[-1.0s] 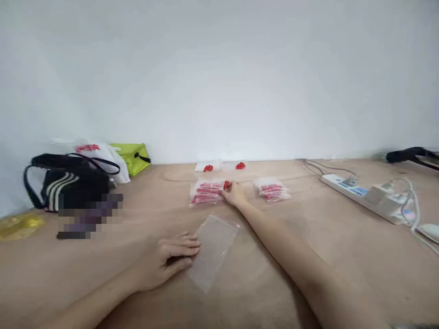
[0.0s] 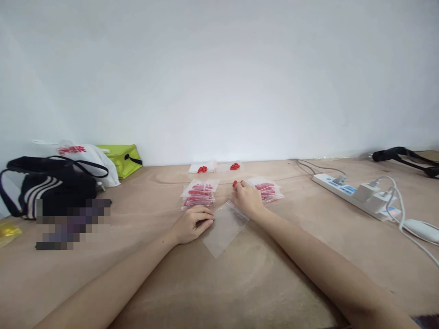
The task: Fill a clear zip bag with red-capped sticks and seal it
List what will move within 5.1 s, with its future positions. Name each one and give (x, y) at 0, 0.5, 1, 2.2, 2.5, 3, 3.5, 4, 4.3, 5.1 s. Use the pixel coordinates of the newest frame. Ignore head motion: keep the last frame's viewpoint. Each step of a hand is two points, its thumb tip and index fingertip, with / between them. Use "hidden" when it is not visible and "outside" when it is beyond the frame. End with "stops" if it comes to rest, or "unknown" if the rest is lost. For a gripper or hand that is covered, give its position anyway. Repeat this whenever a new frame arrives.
clear zip bag: (222, 229) (217, 234) (215, 231) (228, 228) (228, 227) (228, 227) (230, 227) (229, 225) (235, 222) (234, 223)
red-capped stick: hidden (231, 203) (229, 206) (266, 210) (262, 209) (263, 211) (250, 216) (241, 220) (240, 220) (234, 224)
left hand: (213, 220)/(218, 221) (204, 225)/(214, 223) (205, 226)/(214, 219) (223, 232)/(228, 219) unknown
right hand: (236, 194)/(236, 191) (219, 202)/(221, 203) (232, 205)/(236, 200) (263, 198)/(267, 194) (259, 201)/(264, 195) (259, 201)/(264, 196) (249, 213)/(257, 209) (245, 221)/(242, 219) (245, 222)/(246, 220) (248, 217)/(245, 220)

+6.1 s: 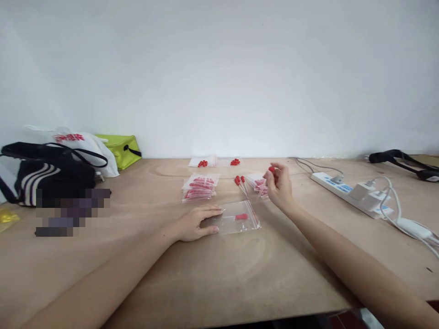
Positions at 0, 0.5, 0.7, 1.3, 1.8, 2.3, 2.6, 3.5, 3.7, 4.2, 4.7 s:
red-capped stick: (268, 180) (264, 198) (261, 197) (264, 198) (262, 196) (245, 207) (233, 216) (232, 215) (231, 215) (232, 215) hidden
red-capped stick: (242, 189) (242, 189) (242, 189) (242, 189) (242, 189) (242, 189) (242, 189) hidden hidden (266, 194) (260, 202)
right hand: (267, 173)/(269, 167) (270, 185)/(273, 186) (266, 187)/(270, 187) (266, 188)/(270, 187) (267, 189)/(272, 189) (253, 198)/(258, 199) (245, 212)/(244, 216) (240, 186)/(238, 185) (240, 184)/(238, 181) (265, 189)/(268, 189) (258, 198)/(263, 190)

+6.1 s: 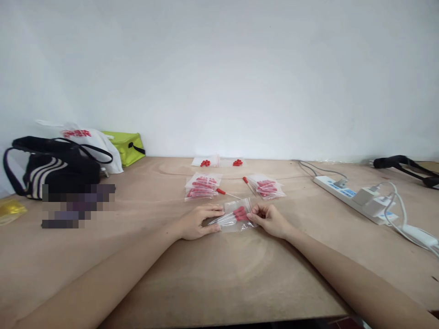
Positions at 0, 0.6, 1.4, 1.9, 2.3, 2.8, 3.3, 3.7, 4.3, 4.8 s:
red-capped stick: (228, 194) (228, 194) (227, 192) (267, 187) (264, 194) (262, 197) (246, 202) (234, 210) hidden hidden
red-capped stick: (250, 186) (250, 186) (250, 186) (250, 186) (250, 186) (250, 186) (250, 186) (250, 186) (244, 181) (241, 178)
right hand: (247, 215)/(253, 219) (252, 205)/(251, 206) (232, 193)/(231, 192) (262, 189)/(274, 172) (261, 190)/(271, 187) (261, 193)/(270, 192) (250, 198)/(257, 200) (244, 204)/(243, 207) (247, 185)/(243, 185) (243, 181)/(241, 173)

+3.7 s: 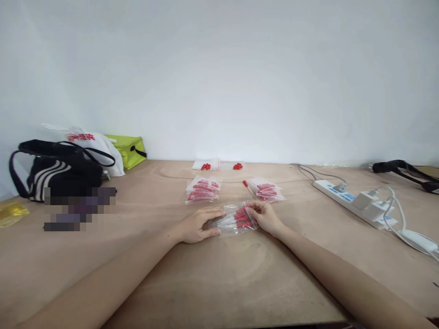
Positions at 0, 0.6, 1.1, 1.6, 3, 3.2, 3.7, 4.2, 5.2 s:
red-capped stick: (250, 190) (245, 185) (241, 181) (266, 198) (255, 200) (255, 201) (253, 202) (233, 211) hidden
right hand: (244, 208)/(243, 210) (247, 188)/(243, 188) (243, 184)/(241, 177) (266, 195)/(279, 183) (258, 195)/(263, 194) (258, 196)/(262, 196) (255, 199)/(257, 198) (244, 211)/(239, 204) (247, 209)/(242, 205)

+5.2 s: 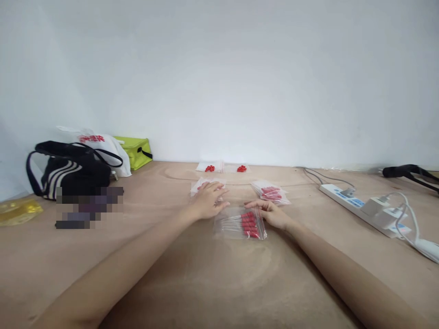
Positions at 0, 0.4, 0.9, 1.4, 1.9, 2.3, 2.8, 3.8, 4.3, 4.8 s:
clear zip bag: (240, 224) (252, 202) (233, 194) (233, 194) (233, 195) (233, 194) (232, 194) (230, 193) (231, 195) (216, 188)
left hand: (229, 204)/(230, 192) (222, 198)/(221, 197) (220, 214)/(226, 203) (223, 204)/(230, 202) (223, 204)/(226, 204) (223, 203)/(222, 205) (223, 203)/(225, 203) (221, 202)/(224, 204) (227, 207)/(230, 200) (212, 196)/(217, 196)
right hand: (252, 212)/(247, 208) (268, 197)/(261, 194) (243, 211)/(236, 202) (244, 204)/(240, 206) (247, 203)/(244, 208) (248, 202)/(248, 206) (225, 203)/(227, 205) (240, 200)/(239, 202) (244, 205)/(250, 203) (278, 193)/(269, 191)

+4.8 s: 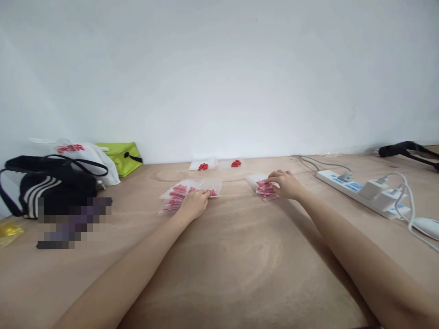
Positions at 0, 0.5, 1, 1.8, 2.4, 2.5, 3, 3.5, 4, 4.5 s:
filled zip bag of red-capped sticks: (261, 184) (242, 189) (233, 191) (231, 191) (229, 190) (229, 190) (230, 190) (231, 191) (202, 183) (197, 188)
filled zip bag of red-capped sticks: hidden (268, 185) (268, 185) (268, 185) (268, 185) (268, 185) (268, 185) (268, 185) (266, 185) (236, 188)
left hand: (206, 197)/(211, 196) (218, 203)/(220, 199) (223, 201)/(222, 204) (224, 201)/(221, 203) (222, 199)/(222, 202) (221, 199)/(222, 202) (221, 199)/(222, 202) (221, 198)/(225, 199) (192, 190)/(199, 188) (219, 204)/(221, 198)
right hand: (274, 186)/(265, 185) (243, 195)/(241, 197) (243, 199)/(244, 201) (235, 204)/(236, 198) (228, 197)/(231, 200) (229, 197)/(231, 200) (246, 195)/(247, 199) (241, 200)/(247, 200) (259, 189)/(258, 192) (228, 198)/(227, 200)

